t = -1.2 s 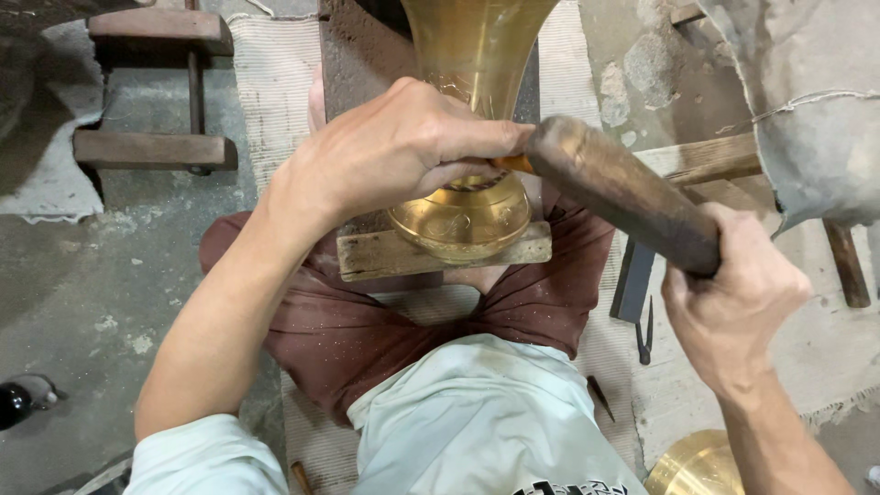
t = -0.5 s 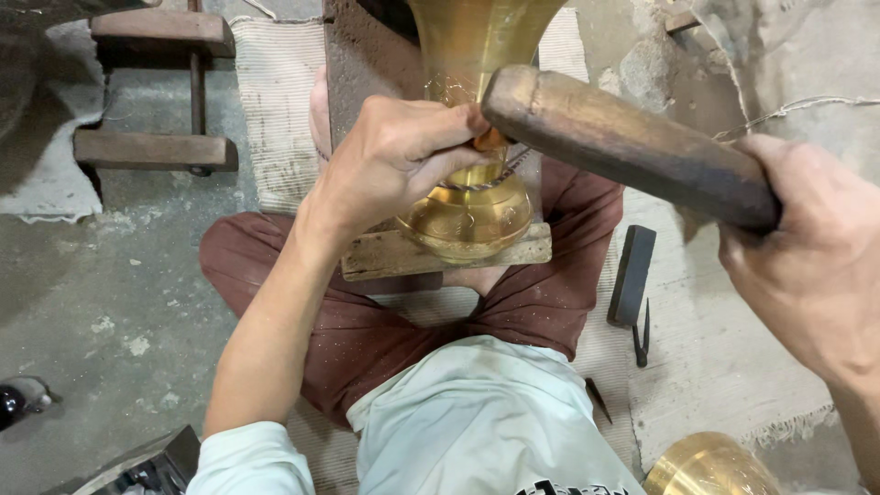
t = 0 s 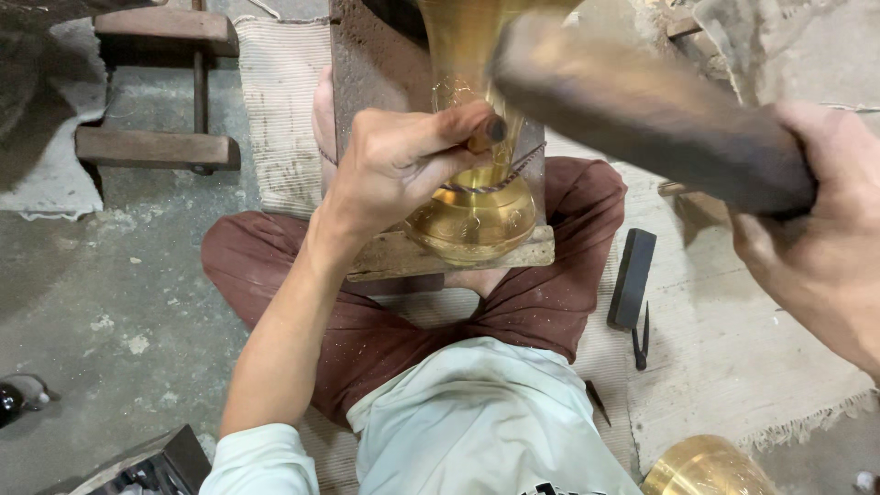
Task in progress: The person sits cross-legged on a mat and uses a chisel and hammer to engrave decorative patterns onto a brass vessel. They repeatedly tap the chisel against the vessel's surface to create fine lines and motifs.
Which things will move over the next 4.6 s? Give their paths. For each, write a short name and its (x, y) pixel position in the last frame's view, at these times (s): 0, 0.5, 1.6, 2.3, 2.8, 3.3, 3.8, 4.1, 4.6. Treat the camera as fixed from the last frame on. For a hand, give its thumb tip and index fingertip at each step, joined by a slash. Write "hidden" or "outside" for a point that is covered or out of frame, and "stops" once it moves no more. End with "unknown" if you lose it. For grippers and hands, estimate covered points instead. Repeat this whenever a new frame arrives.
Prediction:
orange-handled chisel: (484, 136) (479, 144) (391, 133) (398, 104) (470, 84) (630, 34) (632, 34) (638, 31) (636, 42)
dark wooden bar mallet: (653, 121) (639, 127) hidden hidden (820, 45) (720, 92) (674, 78) (727, 83) (761, 90)
left hand: (479, 153)/(487, 120) (471, 158)/(487, 123) (423, 134)/(387, 113) (425, 108)/(400, 95) (488, 102)/(470, 63) (610, 69)/(648, 4) (612, 62)/(647, 2) (616, 61)/(655, 0) (612, 73)/(647, 16)

